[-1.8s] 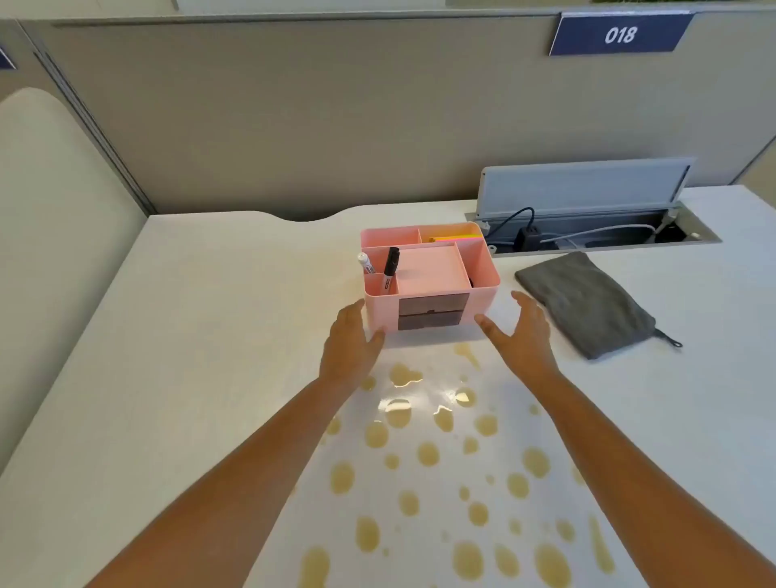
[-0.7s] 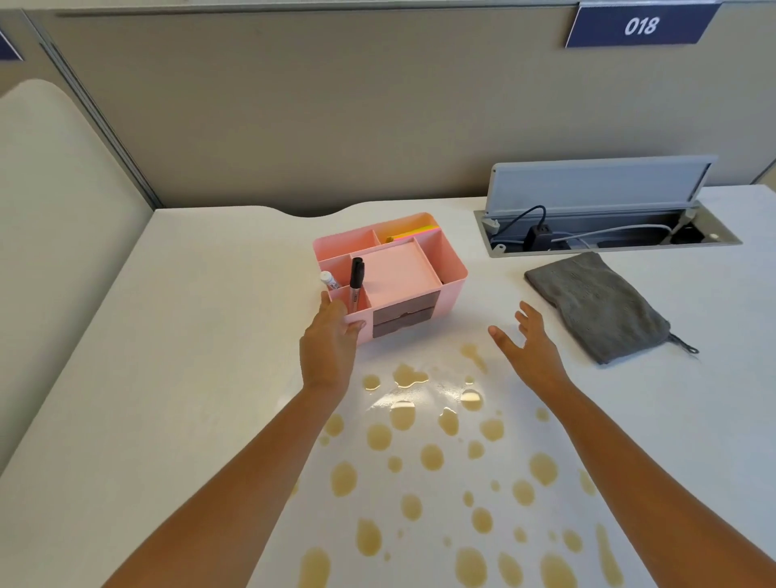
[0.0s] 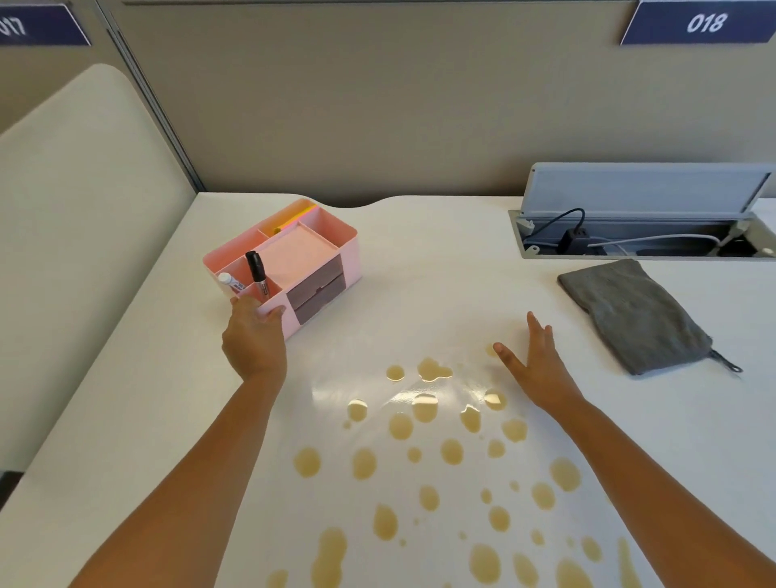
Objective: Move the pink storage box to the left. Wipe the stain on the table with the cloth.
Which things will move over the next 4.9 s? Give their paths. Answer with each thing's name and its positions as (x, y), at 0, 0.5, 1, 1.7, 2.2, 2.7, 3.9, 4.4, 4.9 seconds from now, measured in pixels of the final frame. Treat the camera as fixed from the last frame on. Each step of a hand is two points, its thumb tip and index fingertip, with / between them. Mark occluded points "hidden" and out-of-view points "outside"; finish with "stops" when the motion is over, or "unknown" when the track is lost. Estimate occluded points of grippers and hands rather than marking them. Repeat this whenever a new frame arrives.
gray cloth: (637, 314) (637, 314) (634, 307) (498, 280) (513, 337) (572, 350) (377, 351) (520, 352) (582, 394)
left hand: (282, 303)/(258, 297) (285, 295)/(261, 292) (291, 332)/(260, 307) (493, 313)/(478, 259) (526, 345)/(539, 331) (292, 369)/(293, 355) (279, 373)/(281, 349) stops
right hand: (496, 344)/(531, 312) (519, 339)/(554, 304) (632, 336)/(620, 308) (508, 268)/(506, 261) unknown

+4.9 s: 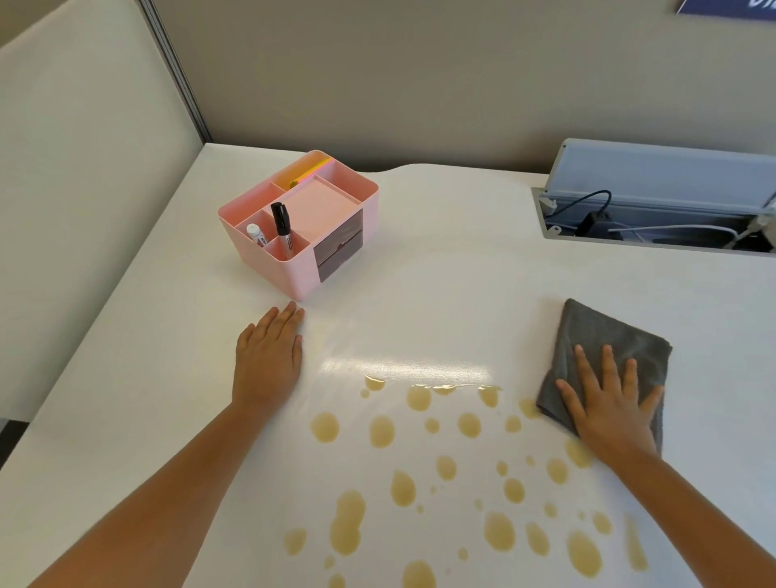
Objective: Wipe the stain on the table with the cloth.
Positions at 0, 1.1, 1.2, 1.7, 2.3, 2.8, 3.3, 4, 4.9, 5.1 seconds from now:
gray cloth: (606, 376) (364, 386) (373, 390) (552, 379) (611, 445) (459, 436) (393, 442) (664, 493) (521, 509) (522, 494)
left hand: (294, 337)/(296, 314) (293, 336)/(296, 311) (292, 336)/(297, 311) (292, 337)/(296, 313) (290, 339)/(295, 314) (291, 339)/(295, 313) (291, 338)/(295, 312) (289, 338)/(296, 313) (281, 373)/(269, 338) (282, 373)/(270, 338)
right hand: (563, 383)/(583, 347) (299, 427)/(326, 360) (319, 430)/(337, 365) (514, 398)/(526, 352) (556, 448)/(570, 403) (399, 454)/(414, 410) (329, 484)/(352, 433) (612, 520)/(615, 459) (488, 486)/(494, 409) (496, 559)/(464, 499)

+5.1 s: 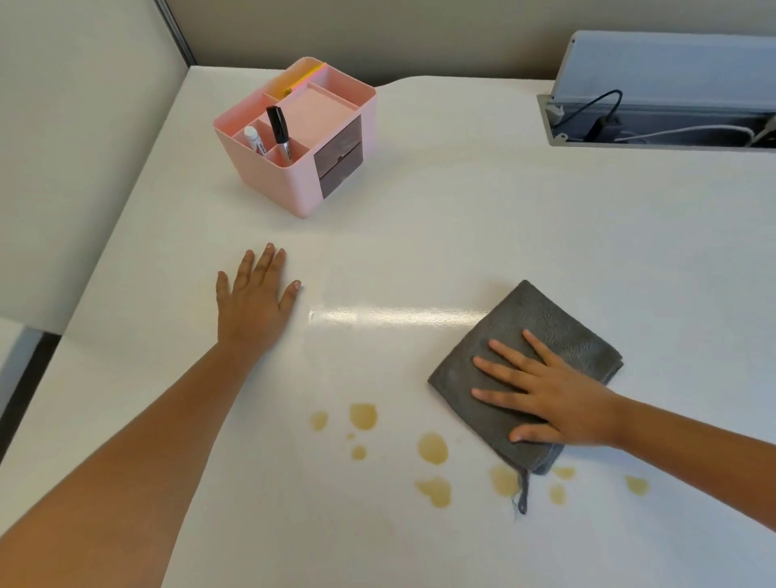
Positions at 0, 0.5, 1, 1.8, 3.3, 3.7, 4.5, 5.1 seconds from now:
gray cloth: (525, 376) (443, 352) (433, 349) (370, 376) (493, 463) (710, 453) (379, 418) (378, 268)
right hand: (501, 430)/(471, 385) (387, 376)/(383, 331) (391, 392)/(360, 353) (301, 399)/(296, 346) (439, 496)/(420, 438) (651, 417)/(656, 374) (333, 474)/(306, 422) (330, 293)/(317, 255)

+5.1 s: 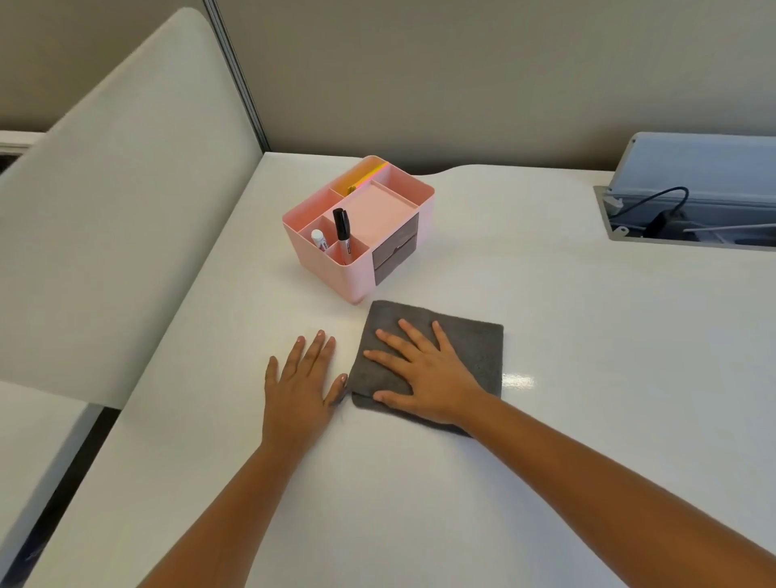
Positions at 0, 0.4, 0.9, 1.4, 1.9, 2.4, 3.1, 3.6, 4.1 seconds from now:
gray cloth: (428, 366) (504, 313) (707, 364) (560, 398) (475, 464) (761, 486) (433, 518) (659, 497) (730, 583)
right hand: (377, 391)/(366, 346) (449, 317)/(450, 282) (638, 331)/(661, 303) (491, 375)/(510, 337) (413, 476)/(421, 427) (686, 439)/(711, 400) (365, 557)/(381, 495) (580, 480)/(593, 427) (639, 532)/(648, 482)

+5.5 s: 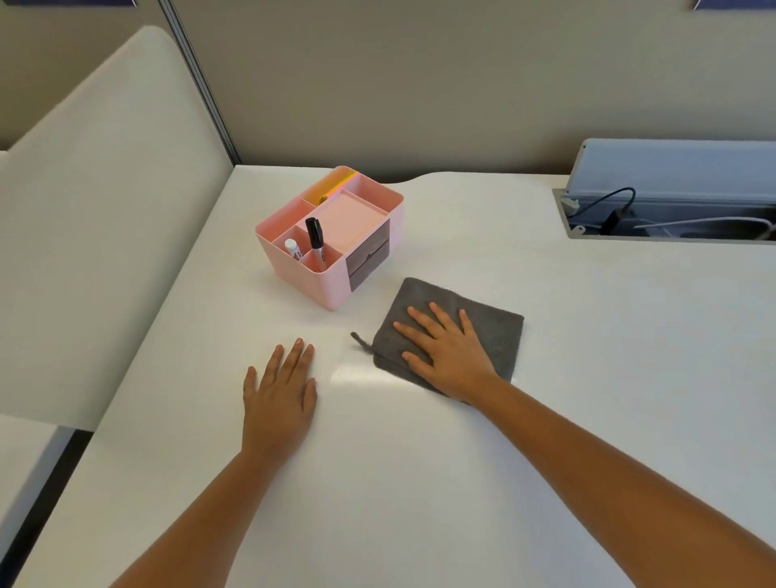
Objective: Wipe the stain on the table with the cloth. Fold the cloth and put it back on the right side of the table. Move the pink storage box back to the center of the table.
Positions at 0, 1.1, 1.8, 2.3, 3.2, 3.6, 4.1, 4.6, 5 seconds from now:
pink storage box: (331, 235) (331, 235) (331, 235) (331, 235) (331, 235) (331, 235) (331, 235) (338, 234) (427, 259)
gray cloth: (449, 341) (562, 514) (533, 495) (575, 502) (636, 295) (642, 288) (665, 276) (677, 274) (677, 274)
left hand: (308, 378)/(308, 349) (311, 380)/(308, 350) (587, 579)/(583, 579) (516, 487)/(527, 534) (544, 358)/(542, 354) (489, 335)/(501, 343) (327, 270)/(318, 299) (329, 252)/(308, 265) (381, 271)/(367, 279)
right hand: (407, 352)/(398, 320) (486, 525)/(488, 483) (583, 466)/(583, 440) (591, 482)/(573, 482) (637, 282)/(660, 263) (607, 288)/(618, 265) (624, 273)/(648, 251) (553, 293)/(557, 277) (523, 271)/(527, 251)

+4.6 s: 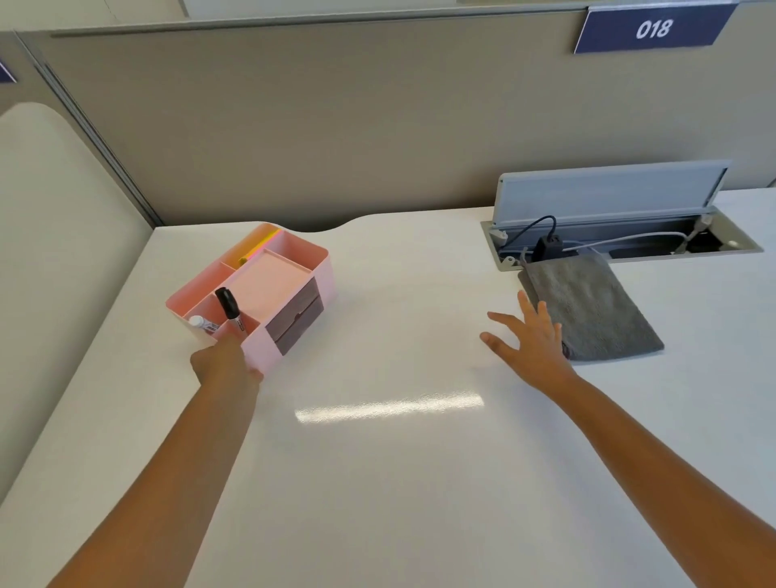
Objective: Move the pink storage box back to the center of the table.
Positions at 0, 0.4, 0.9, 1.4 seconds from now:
pink storage box: (255, 297) (352, 313) (405, 315) (405, 315)
left hand: (239, 322)/(222, 336) (297, 336)/(287, 344) (337, 334)/(332, 331) (338, 331)/(330, 329)
right hand: (482, 335)/(487, 315) (444, 319)/(450, 295) (479, 307)/(473, 289) (476, 303)/(473, 291)

